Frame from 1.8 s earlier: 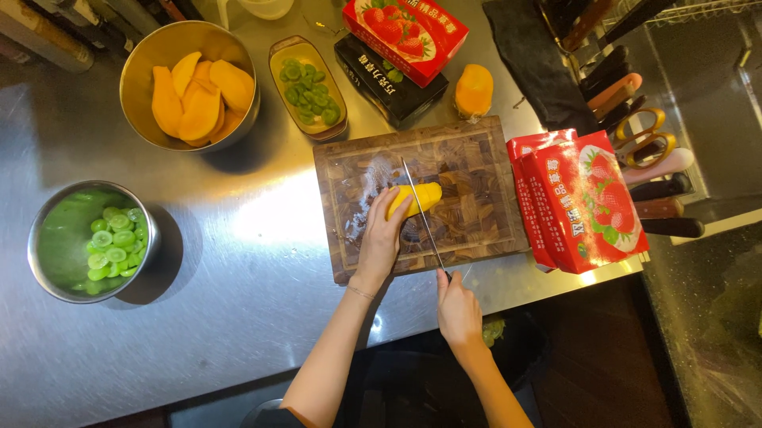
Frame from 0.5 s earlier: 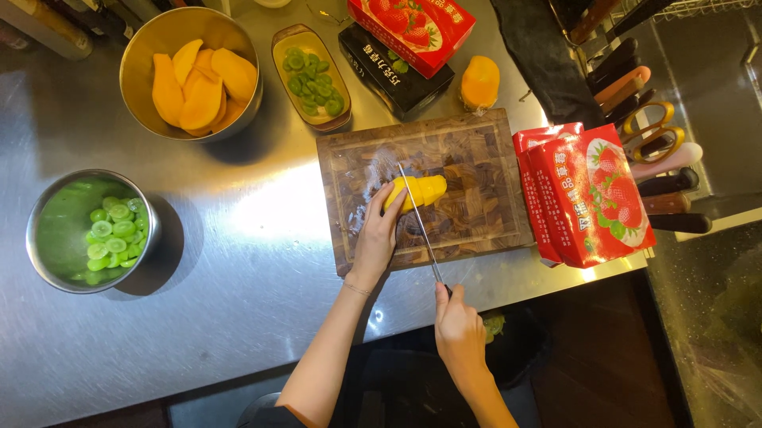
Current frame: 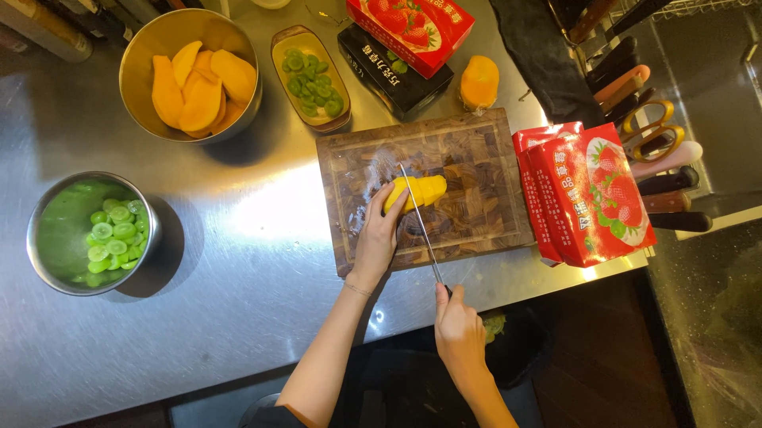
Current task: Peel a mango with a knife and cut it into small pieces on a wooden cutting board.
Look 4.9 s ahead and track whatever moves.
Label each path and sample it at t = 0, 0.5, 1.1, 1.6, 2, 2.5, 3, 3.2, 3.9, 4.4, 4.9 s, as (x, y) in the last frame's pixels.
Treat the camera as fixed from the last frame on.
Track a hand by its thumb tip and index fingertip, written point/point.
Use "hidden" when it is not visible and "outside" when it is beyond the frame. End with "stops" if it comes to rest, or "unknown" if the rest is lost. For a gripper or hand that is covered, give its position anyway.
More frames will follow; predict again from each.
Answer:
long serrated knife with black handle: (429, 245) (427, 240) (426, 246) (422, 248) (420, 243) (429, 245) (438, 254) (427, 255) (424, 250) (462, 251) (443, 260)
peeled mango slab: (416, 193) (417, 193) (421, 194) (420, 193) (418, 196) (432, 193) (431, 194) (428, 193) (432, 187) (441, 190) (435, 191)
left hand: (394, 218)/(405, 189) (393, 219)/(405, 191) (397, 219)/(398, 198) (395, 218)/(397, 196) (394, 210)/(386, 192) (413, 205)/(405, 188) (405, 212)/(398, 191) (394, 216)/(388, 199) (395, 211)/(392, 195) (428, 214)/(420, 189) (405, 215)/(394, 196)
right hand: (438, 287)/(452, 298) (434, 278)/(449, 291) (437, 290)/(452, 300) (431, 288)/(446, 299) (435, 281)/(441, 292) (435, 278)/(449, 290) (453, 292)/(460, 301) (445, 296)/(460, 304) (443, 289)/(452, 297) (479, 292)/(480, 300) (459, 299)/(476, 310)

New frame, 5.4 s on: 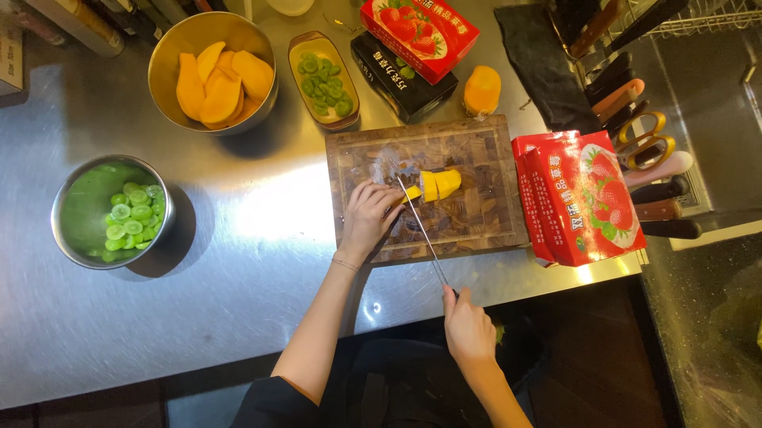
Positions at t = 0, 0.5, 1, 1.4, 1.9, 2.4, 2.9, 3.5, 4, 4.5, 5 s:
long serrated knife with black handle: (432, 250) (427, 245) (464, 252) (441, 244) (438, 248) (459, 240) (473, 245) (481, 253) (480, 258) (480, 258) (474, 248)
peeled mango slab: (431, 187) (432, 190) (439, 190) (420, 187) (418, 188) (404, 190) (389, 188) stops
small mango end chunk: (451, 181) (451, 181) (451, 181) (451, 181) (451, 181) (451, 181) (451, 181) (464, 198) stops
left hand: (401, 207)/(400, 195) (407, 209)/(400, 190) (432, 210)/(431, 175) (418, 202)/(414, 187) (415, 201)/(415, 188) (435, 200)/(426, 176) (430, 197)/(436, 176) (448, 211)/(466, 184) (451, 205)/(457, 189) stops
right hand: (444, 289)/(461, 303) (445, 284)/(454, 295) (478, 290)/(474, 302) (453, 286)/(466, 300) (446, 285)/(461, 299) (469, 281)/(466, 295) (482, 282)/(480, 294) (487, 293)/(487, 302) (485, 298)/(490, 308) (488, 296)/(500, 311) (483, 288)/(494, 300)

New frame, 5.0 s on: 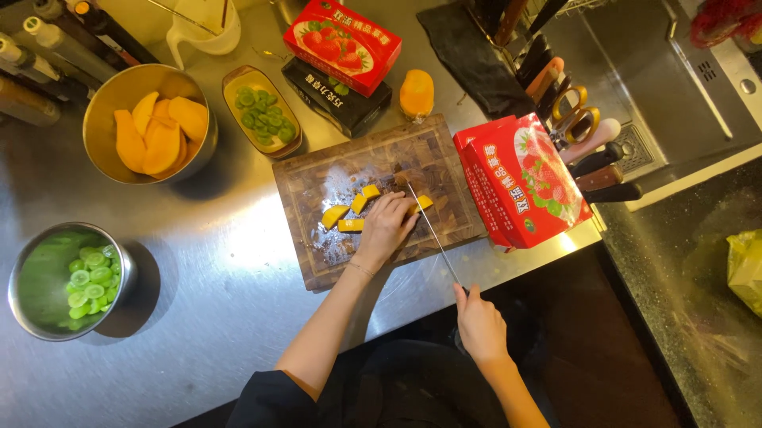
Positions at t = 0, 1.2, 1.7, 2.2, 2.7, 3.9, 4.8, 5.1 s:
long serrated knife with black handle: (443, 252) (451, 241) (396, 240) (353, 242) (336, 225) (256, 185) (341, 216) (379, 228)
peeled mango slab: (351, 209) (362, 202) (336, 196) (327, 183) (317, 188) hidden hidden hidden
small mango end chunk: (423, 202) (403, 208) stops
left hand: (415, 216)/(412, 202) (375, 223)/(376, 202) (318, 183)/(323, 172) (332, 179)/(326, 163) (298, 172)/(302, 160) (147, 112)/(147, 94) (159, 135)/(126, 128) (123, 128)/(99, 121)
right hand: (458, 290)/(472, 300) (471, 278)/(471, 290) (402, 279)/(408, 274) (353, 273)/(363, 257) (341, 276)/(352, 253) (271, 231)/(281, 219) (341, 262)/(347, 254) (379, 275)/(380, 269)

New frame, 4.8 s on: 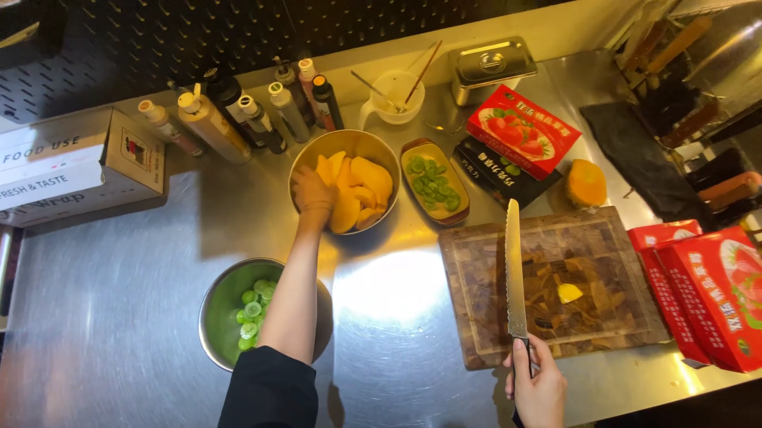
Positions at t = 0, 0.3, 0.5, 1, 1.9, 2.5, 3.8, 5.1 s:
long serrated knife with black handle: (516, 295) (553, 315) (542, 333) (597, 342) (573, 342) (570, 343) (622, 360) (609, 356)
long peeled mango slice: hidden (307, 182) (310, 164) (537, 293) (540, 289) (537, 286) (502, 276) (502, 276)
left hand: (332, 184)/(308, 175) (315, 176)/(296, 167) (339, 175)/(323, 169) (539, 312)/(530, 278) (544, 304)/(553, 287) (540, 302)/(548, 285) (574, 282)/(567, 270) (577, 306)/(569, 296)
right hand: (517, 343)/(516, 335) (554, 366)/(549, 358) (557, 385)/(560, 379) (602, 394)/(613, 390) (583, 391)/(601, 399) (580, 390)/(599, 398) (639, 405)/(629, 414) (620, 401)/(634, 409)

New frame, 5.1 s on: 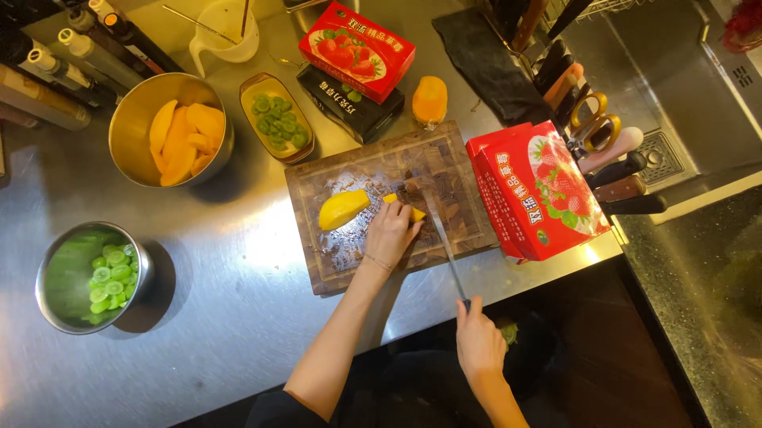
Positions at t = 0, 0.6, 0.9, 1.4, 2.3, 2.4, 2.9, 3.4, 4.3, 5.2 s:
long serrated knife with black handle: (452, 264) (456, 254) (456, 255) (454, 257) (470, 264) (469, 262) (474, 269) outside (483, 253) (388, 228)
small mango end chunk: (416, 214) (412, 202) (430, 203) (427, 199) (420, 192) stops
small mango cube: (391, 199) (391, 199) (391, 199) (391, 199) (391, 199) (391, 199) (391, 199) (391, 199) (391, 199) (361, 174)
left hand: (418, 223)/(409, 215) (401, 204)/(415, 190) (424, 211)/(418, 204) (425, 217)/(434, 205) (437, 216)/(434, 200) (438, 216)/(436, 199) (463, 224)/(465, 204) (621, 388)/(650, 388) (405, 207)/(397, 192) (359, 184)/(349, 168)
right hand: (457, 302)/(473, 306) (460, 295)/(470, 296) (456, 295)/(468, 300) (454, 297)/(470, 308) (484, 303)/(478, 316) (481, 298)/(472, 318) (490, 314)/(476, 331) outside (498, 291)/(492, 299) (399, 269)/(410, 264)

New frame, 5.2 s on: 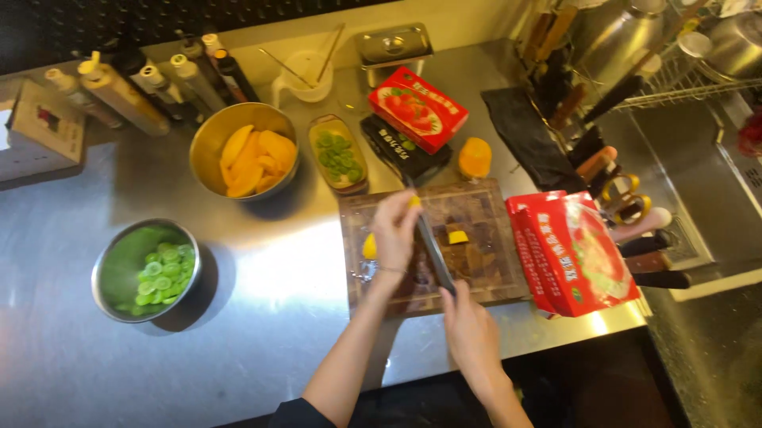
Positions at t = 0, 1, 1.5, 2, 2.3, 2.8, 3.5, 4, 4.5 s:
long serrated knife with black handle: (435, 253) (473, 298) (468, 280) (450, 287) (429, 286) (425, 287) (425, 286) (425, 285) (431, 290)
long peeled mango slice: (371, 246) (371, 246) (371, 246) (393, 239) stops
small mango end chunk: (458, 237) (465, 232) (378, 179) hidden hidden hidden hidden hidden hidden
left hand: (415, 210)/(408, 195) (465, 236)/(465, 224) (370, 180)/(378, 179) (371, 228)/(372, 216) (399, 253)/(403, 236) (395, 252)/(401, 236) (394, 252)/(401, 234) (396, 253)/(401, 234) (390, 255)/(387, 234)
right hand: (441, 291)/(450, 290) (481, 331)/(481, 337) (478, 326)/(481, 324) (457, 330)/(468, 332) (434, 322)/(449, 332) stops

